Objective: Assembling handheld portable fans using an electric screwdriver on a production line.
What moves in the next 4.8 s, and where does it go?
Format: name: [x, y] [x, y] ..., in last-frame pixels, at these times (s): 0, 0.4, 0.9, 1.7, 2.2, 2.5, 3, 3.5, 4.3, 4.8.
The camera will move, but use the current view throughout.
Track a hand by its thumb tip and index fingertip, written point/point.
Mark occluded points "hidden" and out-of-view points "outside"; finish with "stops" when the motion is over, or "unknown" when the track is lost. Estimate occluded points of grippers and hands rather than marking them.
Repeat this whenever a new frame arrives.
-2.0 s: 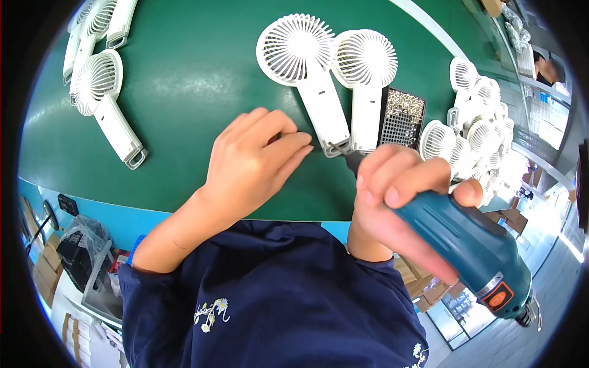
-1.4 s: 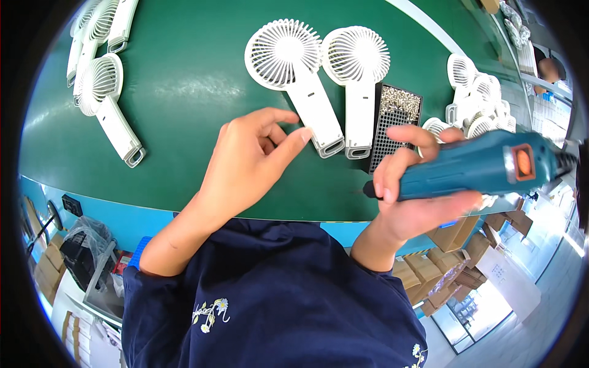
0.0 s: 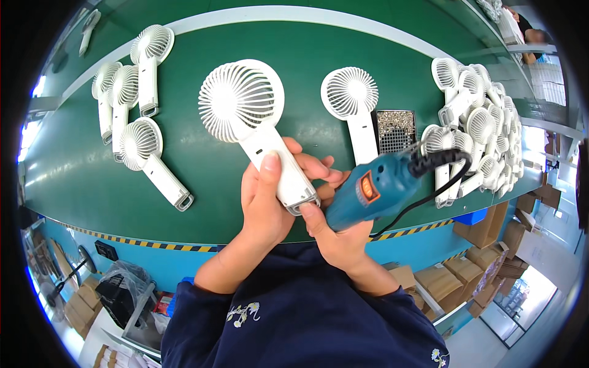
teal electric screwdriver: [370, 191] [397, 199] [371, 147] [390, 226] [388, 249] [377, 198] [363, 191] [352, 181] [437, 279] [444, 287]
white handheld fan: [258, 134] [242, 131] [284, 136] [237, 188] [234, 189] [220, 174] [228, 150] [219, 146] [229, 153] [236, 150]
left hand: [262, 150]/[298, 145] [278, 142]/[279, 138] [273, 166]/[314, 144] [296, 238]/[285, 190] [296, 239]/[286, 193] [285, 210]/[270, 176] [246, 133]/[254, 153] [242, 135]/[251, 149] [267, 147]/[266, 168] [273, 152]/[269, 168]
right hand: [305, 207]/[325, 184] [357, 201]/[386, 182] [348, 168]/[379, 151] [300, 227]/[340, 192] [288, 233]/[340, 208] [308, 220]/[333, 190] [298, 218]/[310, 194] [295, 210]/[310, 183] [475, 354]/[514, 254] [479, 345]/[509, 270]

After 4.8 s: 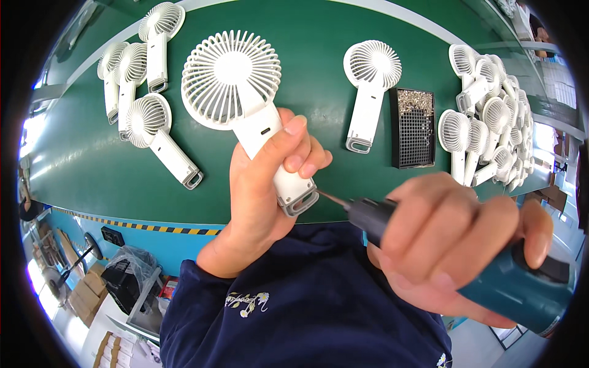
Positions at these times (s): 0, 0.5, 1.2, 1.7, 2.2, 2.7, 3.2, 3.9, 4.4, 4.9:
teal electric screwdriver: [479, 267] [466, 271] [383, 195] [320, 193] [359, 177] [395, 196] [393, 181] [534, 194] [534, 147] [537, 154]
white handheld fan: [254, 120] [267, 117] [267, 118] [269, 118] [300, 119] [320, 116] [328, 103] [538, 167] [528, 132] hidden
left hand: [295, 121]/[290, 139] [298, 111]/[303, 131] [296, 122]/[301, 114] [293, 128]/[290, 131] [322, 120]/[321, 133] [359, 126]/[344, 124] [375, 133]/[362, 118] [304, 87]/[309, 84] [265, 117]/[261, 113] [275, 115]/[273, 111]
right hand: [506, 330]/[543, 247] [515, 323]/[533, 226] [315, 194]/[351, 159] [314, 205]/[338, 172] [345, 193]/[369, 164] [364, 196]/[379, 191] [355, 201]/[370, 174] [525, 183]/[523, 189] [524, 140]/[523, 153] [531, 146]/[525, 153]

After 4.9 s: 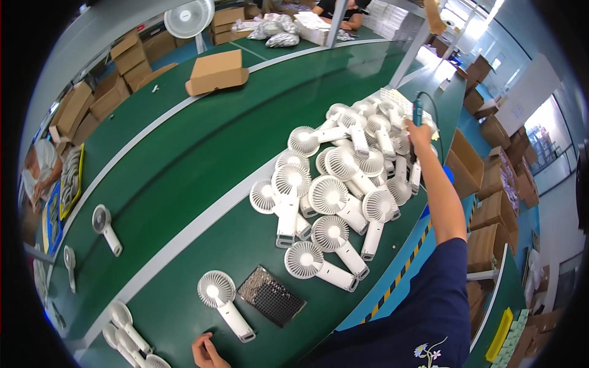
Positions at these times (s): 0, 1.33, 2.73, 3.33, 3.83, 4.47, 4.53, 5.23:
teal electric screwdriver: [417, 114] hidden [245, 319] [292, 322] [290, 337] [287, 353] [288, 348] [365, 309]
white handheld fan: [225, 305] [225, 305] [225, 305] [227, 306] [200, 341] [194, 352] [200, 349] [303, 295]
white handheld fan: [106, 228] [72, 252] [187, 329] [186, 324] stops
white handheld fan: [70, 267] [80, 259] [176, 354] stops
left hand: [207, 342]/[206, 338] [81, 274]/[74, 267] [217, 355]/[196, 341] [239, 308]/[233, 316] [233, 353]/[231, 333] [222, 365]/[220, 345] [224, 360]/[223, 341] [306, 356]/[295, 321]
right hand: [406, 119]/[409, 130] [315, 330]/[308, 325] [278, 328]/[219, 306] [273, 342]/[277, 319] [261, 353]/[263, 331] [263, 363]/[265, 354] [263, 362]/[265, 353] [351, 316]/[349, 304]

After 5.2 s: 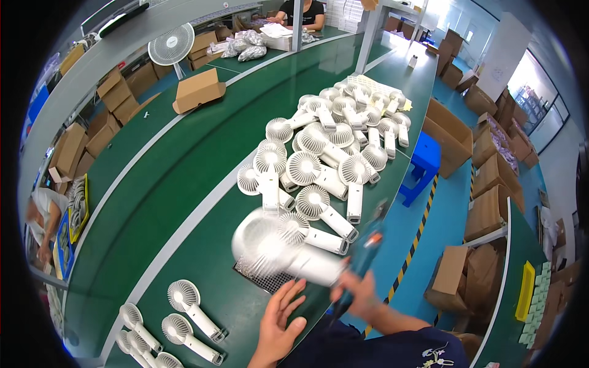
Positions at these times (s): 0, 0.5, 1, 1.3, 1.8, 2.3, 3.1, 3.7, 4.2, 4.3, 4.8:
teal electric screwdriver: [359, 267] [410, 119] [394, 121] [437, 120] [286, 285] [226, 282] [218, 301] [216, 312] [214, 308] [214, 308] [210, 320]
white handheld fan: [290, 256] [394, 95] hidden hidden hidden hidden hidden hidden hidden hidden hidden
left hand: [301, 319]/[287, 285] [273, 340]/[270, 338] [269, 344]/[272, 346] [220, 352]/[202, 346] [233, 326]/[207, 309] [234, 321]/[207, 307] [244, 336]/[235, 337] [232, 325]/[212, 311] stops
right hand: [344, 274]/[342, 265] [407, 107]/[406, 109] [389, 110]/[390, 112] [440, 112]/[426, 112] [329, 293]/[254, 263] [256, 285]/[206, 278] [245, 309]/[202, 318] [254, 330]/[188, 297] [245, 318]/[177, 294] [243, 318]/[177, 295] [251, 341]/[177, 311]

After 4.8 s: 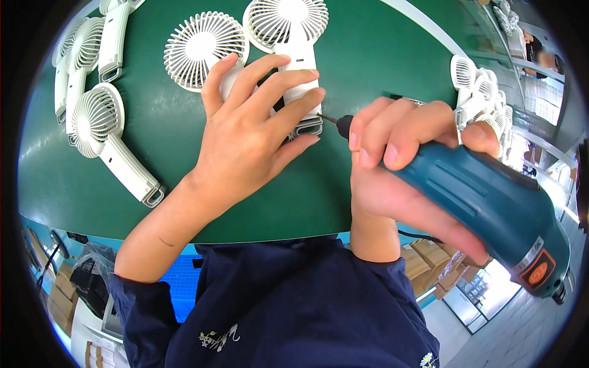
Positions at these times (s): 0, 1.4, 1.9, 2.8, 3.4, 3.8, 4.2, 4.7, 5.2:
teal electric screwdriver: [465, 195] [491, 185] [497, 195] [454, 229] [495, 235] [499, 186] [499, 201] [476, 231] [474, 233]
left hand: [298, 134]/[313, 99] [305, 143]/[328, 128] [307, 149]/[328, 113] [321, 152]/[337, 118] [322, 152]/[340, 115] [312, 148]/[333, 113] [312, 149]/[332, 113] [327, 187]/[336, 175] [323, 187]/[335, 179]
right hand: [470, 275]/[498, 133] [495, 228]/[504, 157] [500, 240]/[513, 165] [461, 302]/[496, 172] [498, 297]/[536, 211] [506, 228]/[513, 163] [501, 243]/[516, 177] [507, 279]/[516, 207] [504, 277]/[513, 203]

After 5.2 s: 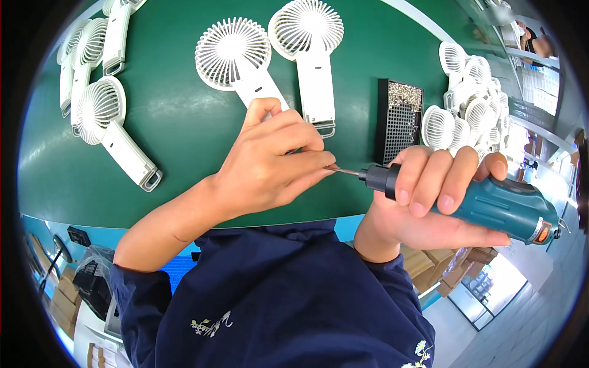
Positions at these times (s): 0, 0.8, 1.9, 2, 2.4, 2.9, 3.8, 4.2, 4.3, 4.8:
teal electric screwdriver: [469, 201] [459, 202] [456, 195] [478, 198] [496, 175] [489, 174] [477, 210] [454, 217] [450, 207] [435, 199]
left hand: [316, 168]/[326, 159] [273, 147]/[286, 101] [274, 146]/[281, 105] [278, 148]/[286, 105] [276, 145]/[292, 124] [277, 144]/[290, 126] [320, 175]/[323, 165] [289, 153]/[294, 140] [286, 149]/[290, 136] [269, 137]/[274, 123]
right hand: [508, 248]/[505, 162] [482, 276]/[506, 149] [473, 255]/[484, 135] [493, 254]/[522, 159] [501, 216]/[506, 147] [501, 216]/[503, 149] [498, 255]/[493, 171] [469, 281]/[464, 160] [469, 269]/[462, 145] [466, 268]/[453, 136]

